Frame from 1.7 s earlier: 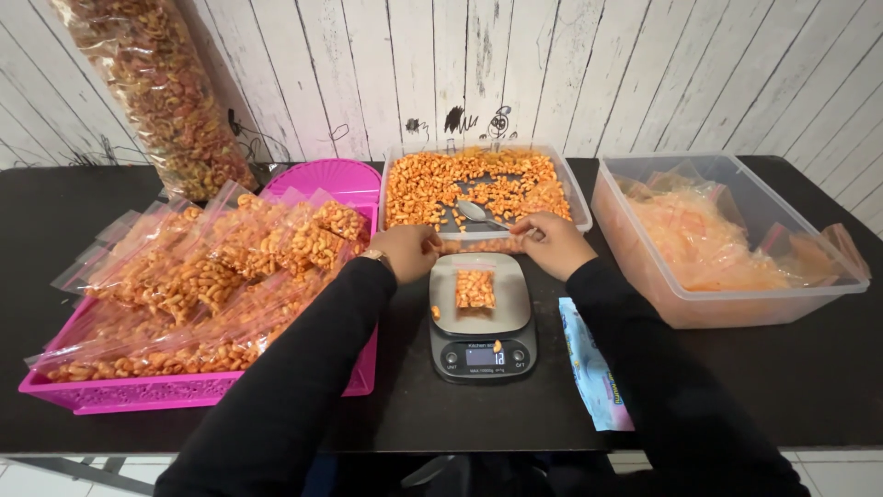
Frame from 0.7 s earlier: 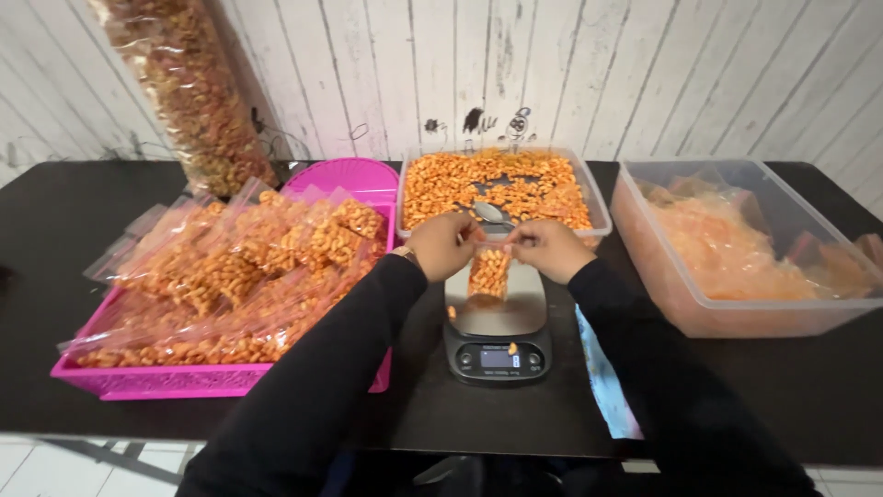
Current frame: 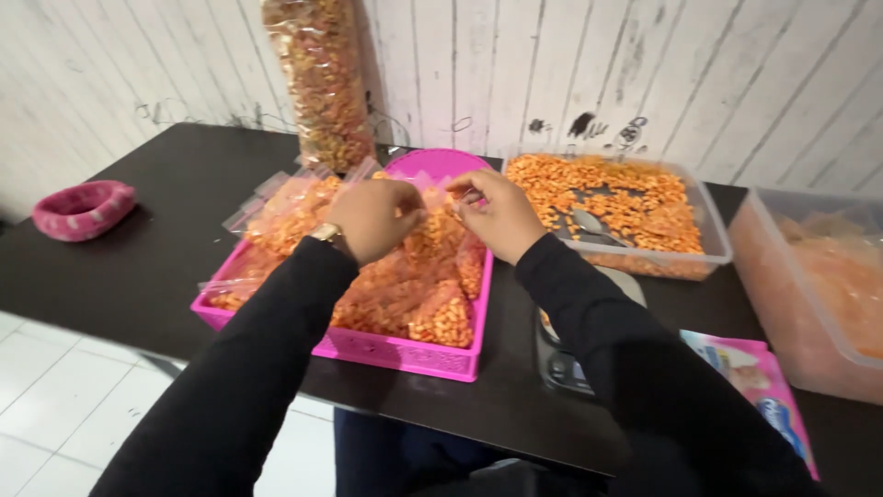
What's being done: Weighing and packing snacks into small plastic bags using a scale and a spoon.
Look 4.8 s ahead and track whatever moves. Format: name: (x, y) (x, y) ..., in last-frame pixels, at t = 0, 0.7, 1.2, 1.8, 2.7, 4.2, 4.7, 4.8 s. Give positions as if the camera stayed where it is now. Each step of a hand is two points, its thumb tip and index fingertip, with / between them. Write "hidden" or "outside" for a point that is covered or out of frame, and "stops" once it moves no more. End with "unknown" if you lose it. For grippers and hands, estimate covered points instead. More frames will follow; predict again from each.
small filled snack bag: (439, 224) (363, 246) stops
small clear zip bag: hidden hidden hidden hidden (817, 268) (852, 255) (869, 236) (864, 226)
left hand: (421, 214)/(419, 207) (346, 227)/(346, 228) (437, 201)/(429, 191) (736, 265)/(728, 258) (792, 276)/(809, 250) (844, 293)/(857, 235) outside/(881, 195) outside/(869, 198)
right hand: (457, 207)/(450, 188) (381, 276)/(377, 268) (515, 222)/(505, 208) (831, 241)/(816, 228) (817, 287)/(809, 266) outside/(879, 236) outside (875, 242)/outside

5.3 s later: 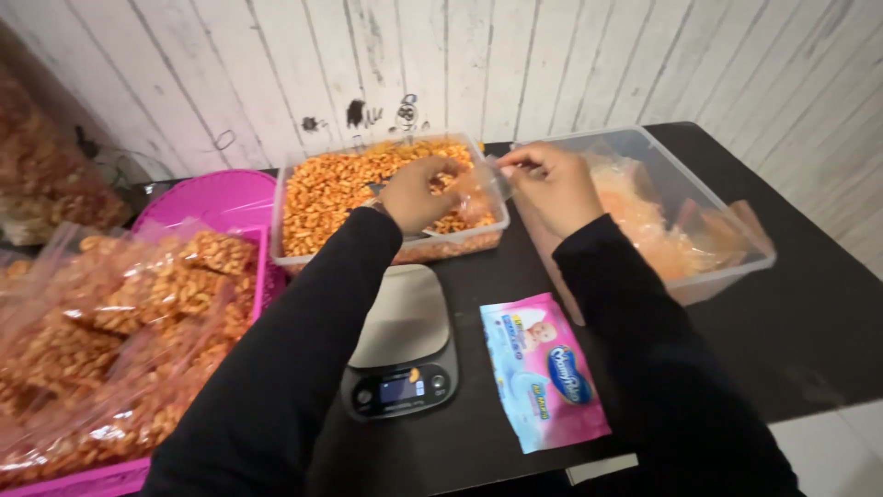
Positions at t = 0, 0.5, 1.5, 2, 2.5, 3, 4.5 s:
small clear zip bag: (479, 186) (370, 210) (364, 212) (374, 205) (372, 231) (355, 218) (325, 204)
metal spoon: (398, 222) (398, 222) (398, 222) (398, 222) (398, 222) (398, 222) (372, 204)
left hand: (464, 195)/(464, 168) (361, 213)/(351, 211) (331, 202)/(329, 181) (341, 223)/(336, 181) (373, 253)/(371, 197) (368, 239)/(358, 193) (349, 208)/(314, 183)
right hand: (505, 172)/(500, 164) (387, 201)/(380, 177) (392, 211)/(384, 200) (403, 201)/(395, 185) (377, 237)/(372, 211) (398, 194)/(395, 197) (391, 212)/(385, 203)

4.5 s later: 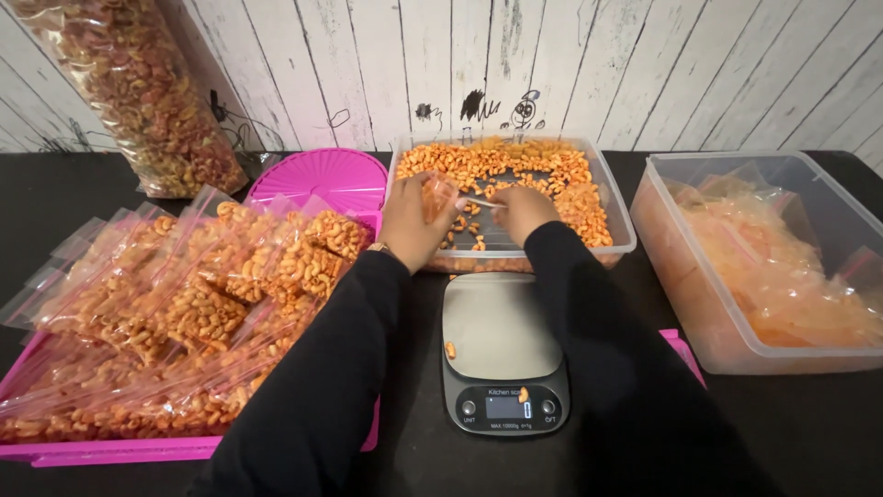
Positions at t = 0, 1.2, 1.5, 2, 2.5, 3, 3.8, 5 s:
small clear zip bag: (439, 197) (445, 205) (441, 200) (434, 191) (432, 194) (440, 207) (408, 176) (410, 186)
metal spoon: (479, 202) (494, 222) (488, 231) (474, 236) (497, 196) (490, 187) (507, 196) (473, 223)
left hand: (463, 205)/(430, 174) (464, 217)/(438, 182) (464, 213)/(437, 176) (457, 200)/(421, 166) (456, 202)/(416, 175) (462, 216)/(431, 188) (427, 171)/(400, 156) (440, 190)/(398, 168)
right hand: (498, 213)/(491, 202) (533, 207)/(523, 210) (514, 220)/(504, 220) (507, 225)/(493, 225) (545, 195)/(537, 190) (536, 189)/(523, 182) (540, 190)/(529, 190) (512, 215)/(499, 213)

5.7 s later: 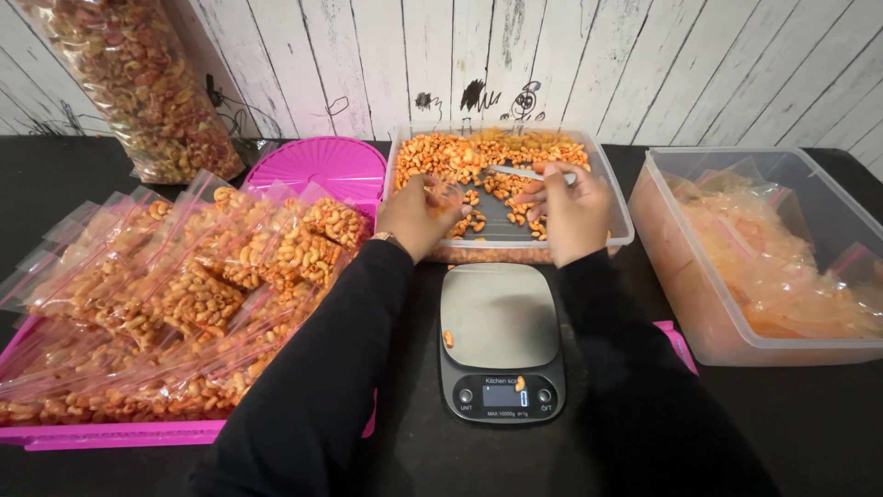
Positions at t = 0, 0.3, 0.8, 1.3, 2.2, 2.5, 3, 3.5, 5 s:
small clear zip bag: (440, 200) (440, 198) (417, 171) (406, 168) (430, 192) (437, 195) (440, 194) (426, 179) (424, 177)
metal spoon: (502, 168) (489, 173) (503, 170) (478, 223) (494, 198) (507, 175) (483, 174) (512, 159) (565, 186)
left hand: (464, 214)/(434, 187) (465, 210)/(434, 188) (445, 174)/(408, 152) (423, 162)/(401, 153) (451, 195)/(420, 166) (458, 207)/(428, 177) (460, 209)/(430, 178) (447, 179)/(422, 153) (444, 180)/(410, 154)
right hand: (552, 168)/(540, 168) (535, 177)/(522, 174) (540, 176)/(529, 173) (508, 209)/(496, 212) (539, 192)/(529, 191) (555, 178)/(546, 175) (529, 181)/(518, 177) (565, 165)/(548, 161) (589, 178)/(584, 184)

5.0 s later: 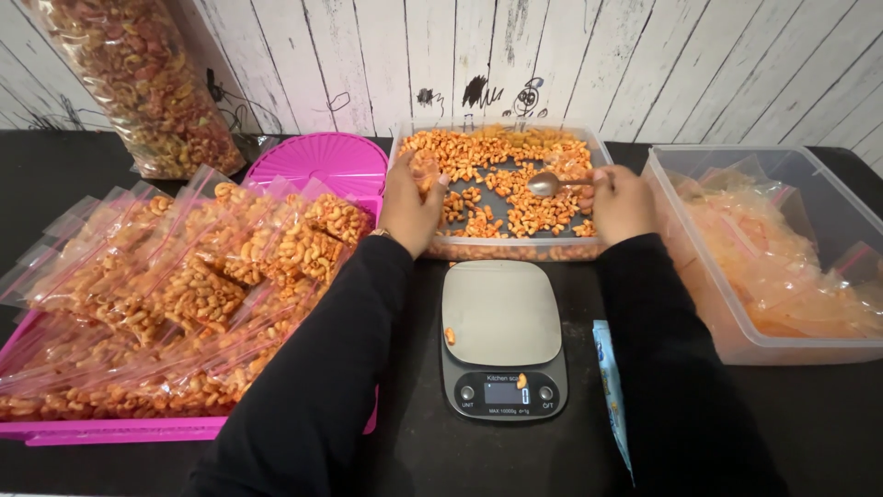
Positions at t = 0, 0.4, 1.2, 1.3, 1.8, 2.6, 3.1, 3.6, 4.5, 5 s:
small clear zip bag: (425, 174) (431, 183) (436, 191) (439, 191) (442, 190) (423, 184) (415, 178) (433, 192) (443, 202) (452, 208)
metal spoon: (567, 184) (509, 217) (511, 184) (508, 176) (491, 161) (500, 211) (480, 220) (505, 178) (514, 158) (490, 186)
left hand: (445, 176)/(411, 150) (450, 187)/(412, 152) (457, 194)/(421, 154) (457, 200)/(421, 157) (462, 204)/(422, 155) (444, 188)/(393, 136) (434, 170)/(375, 126) (457, 193)/(399, 132) (453, 218)/(426, 138) (463, 231)/(430, 157)
right hand: (591, 175)/(586, 182) (542, 198)/(530, 202) (570, 175)/(554, 177) (572, 168)/(558, 170) (538, 168)/(524, 161) (538, 193)/(525, 199) (520, 203)/(506, 208) (563, 173)/(549, 173) (584, 154)/(555, 156) (527, 175)/(512, 176)

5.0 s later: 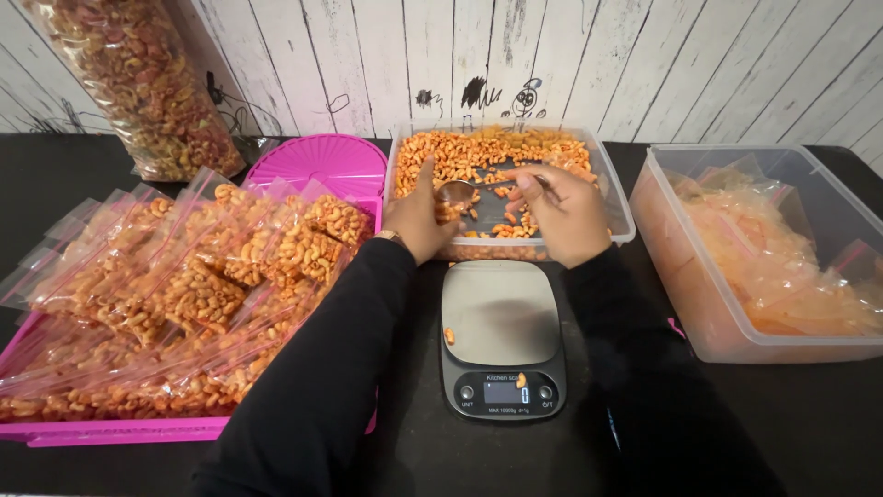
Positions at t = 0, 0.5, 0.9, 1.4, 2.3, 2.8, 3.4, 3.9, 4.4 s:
small clear zip bag: (451, 207) (454, 210) (454, 208) (457, 213) (455, 211) (447, 204) (455, 214) (474, 202) (479, 224)
metal spoon: (488, 185) (505, 174) (518, 179) (502, 184) (513, 184) (533, 180) (543, 210) hidden hidden
left hand: (462, 230)/(429, 157) (466, 231)/(448, 201) (465, 231)/(453, 204) (470, 237)/(453, 209) (461, 225)/(449, 206) (453, 214)/(442, 189) (457, 227)/(452, 207) (483, 206)/(469, 171) (469, 201)/(464, 200)
right hand: (525, 173)/(510, 175) (559, 160)/(556, 160) (566, 162)/(560, 162) (543, 169)/(539, 170) (552, 168)/(544, 168) (556, 163)/(554, 167) (585, 204)/(591, 199) (475, 236)/(485, 192) (490, 200)/(491, 191)

